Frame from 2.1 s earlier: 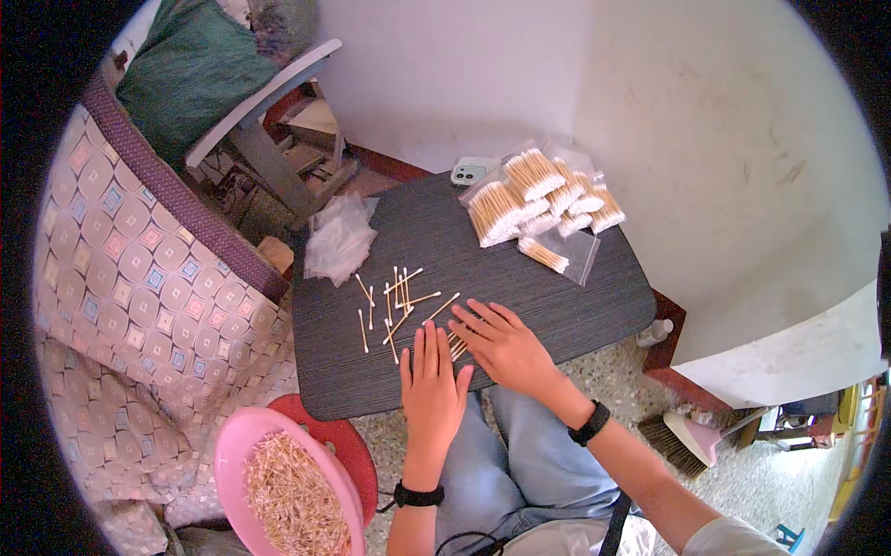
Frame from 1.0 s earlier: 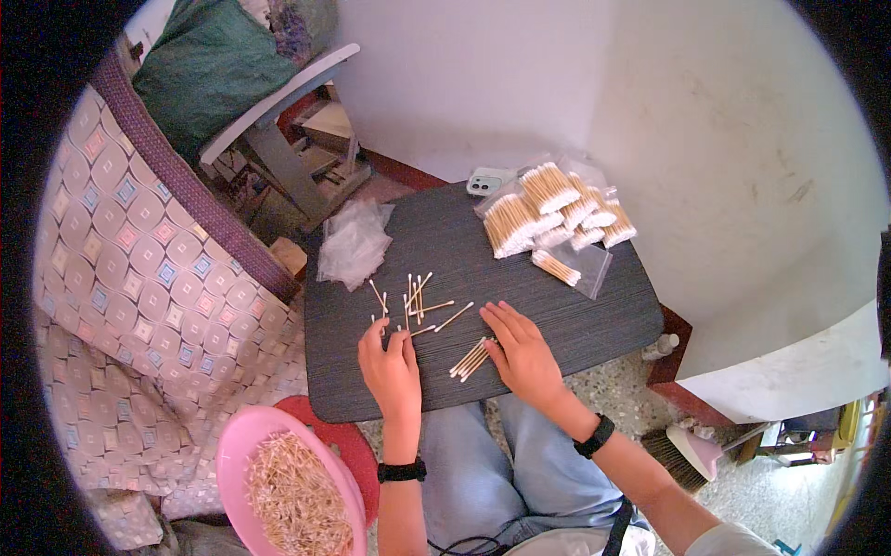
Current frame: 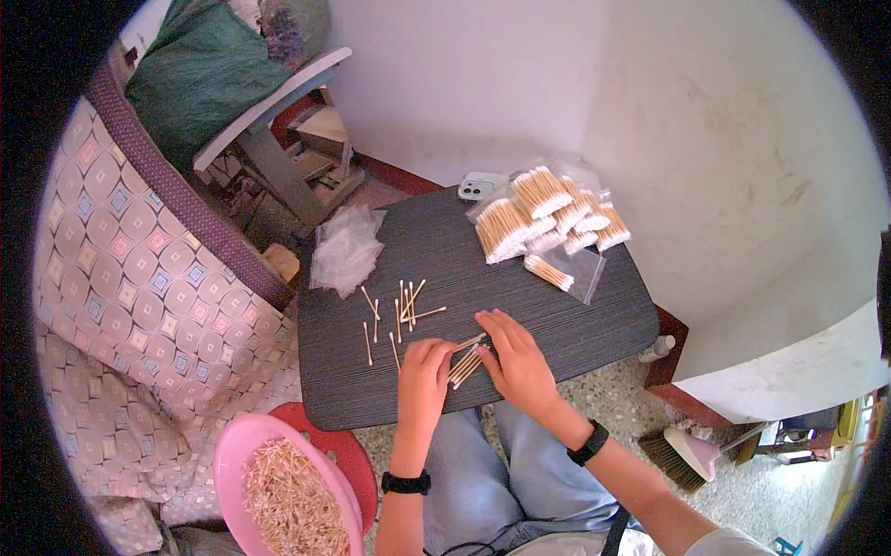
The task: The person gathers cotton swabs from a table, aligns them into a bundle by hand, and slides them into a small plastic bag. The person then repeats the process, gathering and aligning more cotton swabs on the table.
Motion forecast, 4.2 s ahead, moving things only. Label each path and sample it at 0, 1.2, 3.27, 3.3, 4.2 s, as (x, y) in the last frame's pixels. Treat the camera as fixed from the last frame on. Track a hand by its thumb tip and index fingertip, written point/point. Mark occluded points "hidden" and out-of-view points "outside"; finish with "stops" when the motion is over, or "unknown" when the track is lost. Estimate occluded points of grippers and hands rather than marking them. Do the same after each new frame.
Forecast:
bundle of cotton swabs: (466, 366) (463, 361) (482, 377) (484, 377) (469, 369)
left hand: (445, 356)/(450, 345) (412, 337)/(403, 338) (487, 391)/(470, 353) (488, 389)/(471, 352) (434, 342)/(431, 311)
right hand: (481, 349)/(484, 315) (481, 350)/(478, 329) (492, 383)/(482, 355) (493, 383)/(484, 355) (486, 354)/(475, 329)

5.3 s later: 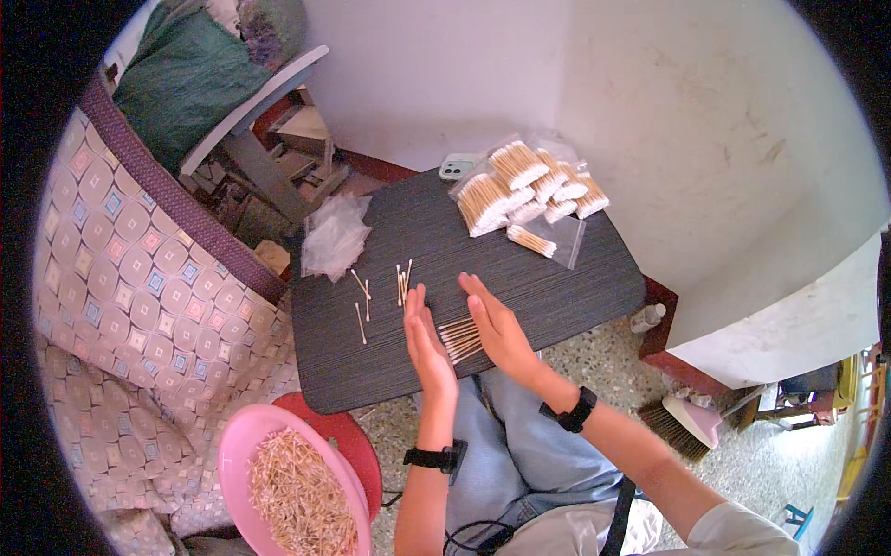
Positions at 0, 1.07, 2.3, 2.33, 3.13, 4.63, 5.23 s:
left hand: (410, 316)/(412, 288) (412, 318)/(415, 288) (423, 349)/(424, 328) (429, 351)/(430, 329) (468, 355)/(449, 319) (467, 355)/(451, 321) (461, 355)/(455, 337)
right hand: (470, 301)/(465, 278) (495, 351)/(482, 330) (492, 336)/(494, 329) (492, 336)/(493, 329) (483, 338)/(473, 307) (475, 354)/(464, 319) (482, 351)/(465, 333)

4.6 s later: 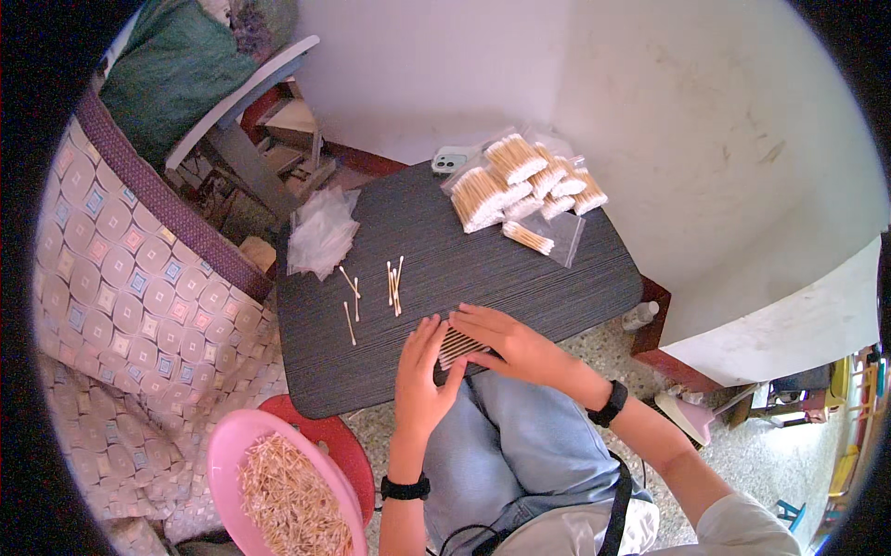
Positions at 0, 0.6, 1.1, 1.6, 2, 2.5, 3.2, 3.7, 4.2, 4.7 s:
bundle of cotton swabs: (461, 343) (455, 342) (453, 339) (452, 344) (453, 344) (455, 345) (469, 356) (481, 354) (480, 359) (476, 367)
left hand: (460, 356)/(443, 321) (453, 355)/(447, 338) (450, 350)/(446, 339) (451, 349)/(441, 341) (452, 348)/(441, 344) (450, 349)/(443, 349) (472, 362)/(465, 347) (464, 361)/(467, 348) (467, 370)/(466, 353) (472, 377)/(469, 356)
right hand: (468, 355)/(457, 319) (476, 352)/(458, 333) (471, 347)/(454, 330) (471, 348)/(466, 338) (472, 351)/(467, 338) (473, 353)/(466, 337) (500, 362)/(476, 348) (492, 348)/(477, 341) (498, 356)/(483, 346) (501, 371)/(490, 354)

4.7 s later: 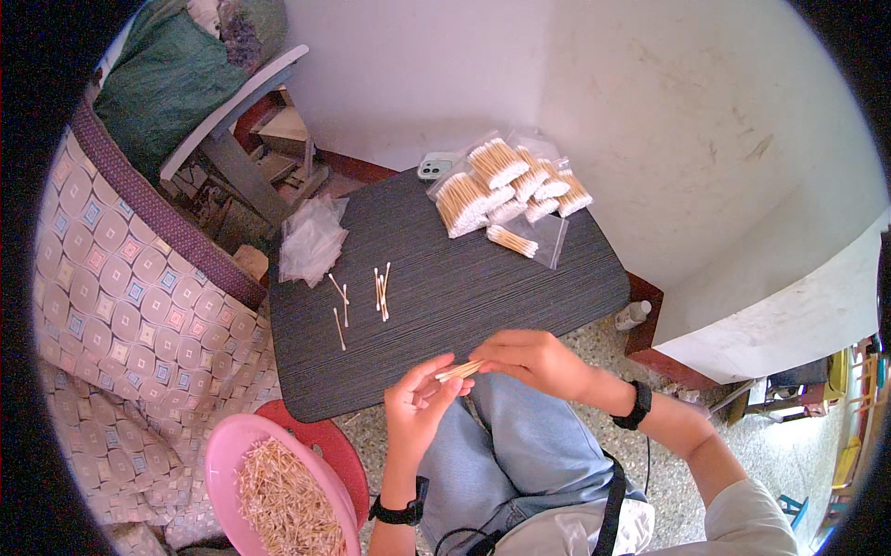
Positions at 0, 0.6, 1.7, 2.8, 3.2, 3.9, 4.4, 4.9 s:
bundle of cotton swabs: (462, 370) (468, 376) (468, 380) (461, 392) (458, 391) (464, 391) (474, 393) (478, 387)
left hand: (458, 380)/(455, 359) (441, 378)/(446, 372) (438, 382)/(442, 377) (429, 394)/(435, 380) (426, 384)/(432, 381) (407, 385)/(414, 378) (448, 400)/(453, 393) (458, 397)/(457, 383)
right hand: (487, 373)/(475, 357) (493, 378)/(481, 363) (494, 383)/(484, 367) (487, 390)/(474, 377) (485, 390)/(472, 379) (491, 387)/(478, 376) (496, 389)/(480, 376) (495, 381)/(483, 372)

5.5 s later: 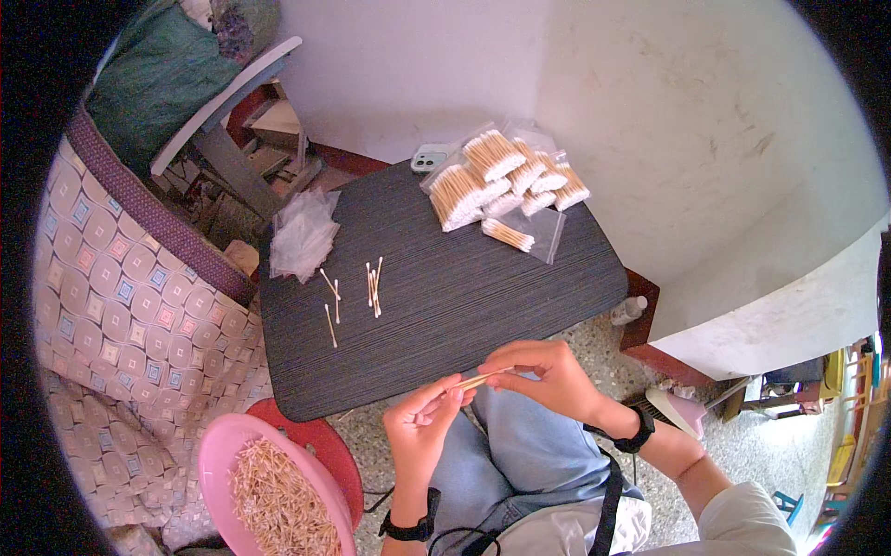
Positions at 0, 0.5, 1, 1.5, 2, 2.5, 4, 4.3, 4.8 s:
left hand: (457, 391)/(456, 374) (453, 386)/(456, 373) (454, 391)/(457, 377) (454, 389)/(455, 374) (459, 389)/(464, 382) (455, 388)/(456, 373) (456, 394)/(454, 379) (447, 383)/(450, 369) (462, 363)/(465, 372)

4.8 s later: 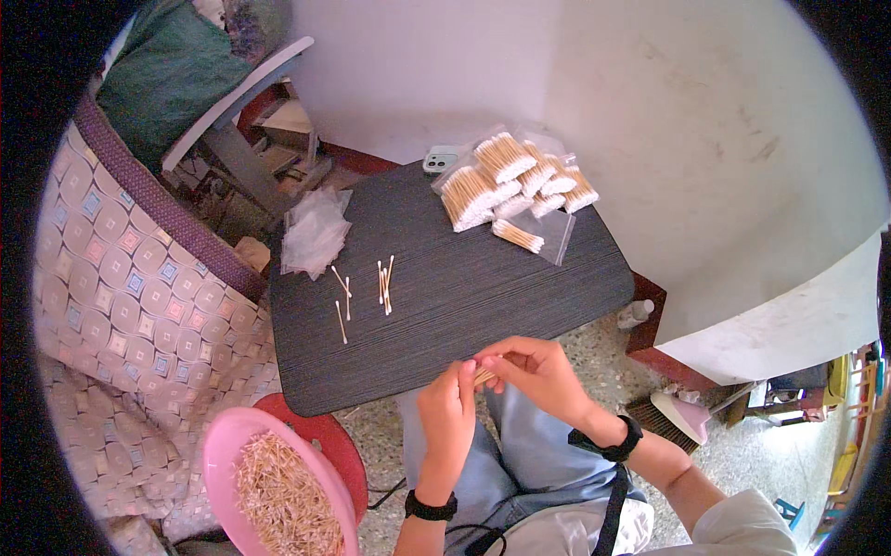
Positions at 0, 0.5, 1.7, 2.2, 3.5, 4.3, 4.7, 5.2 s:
bundle of cotton swabs: (482, 375) (460, 331) (451, 322) (456, 326) (457, 317) stops
left hand: (470, 361)/(472, 370) (447, 339)/(448, 323) (447, 336)/(430, 301) (471, 371)/(446, 330) (455, 318)/(428, 286) (401, 296)/(400, 271) (442, 332)/(432, 301) (446, 335)/(443, 321)
right hand: (487, 368)/(475, 359) (475, 323)/(471, 313) (467, 329)/(457, 288) (474, 377)/(463, 329) (464, 304)/(460, 275) (456, 295)/(448, 283) (471, 326)/(456, 295) (474, 326)/(459, 310)

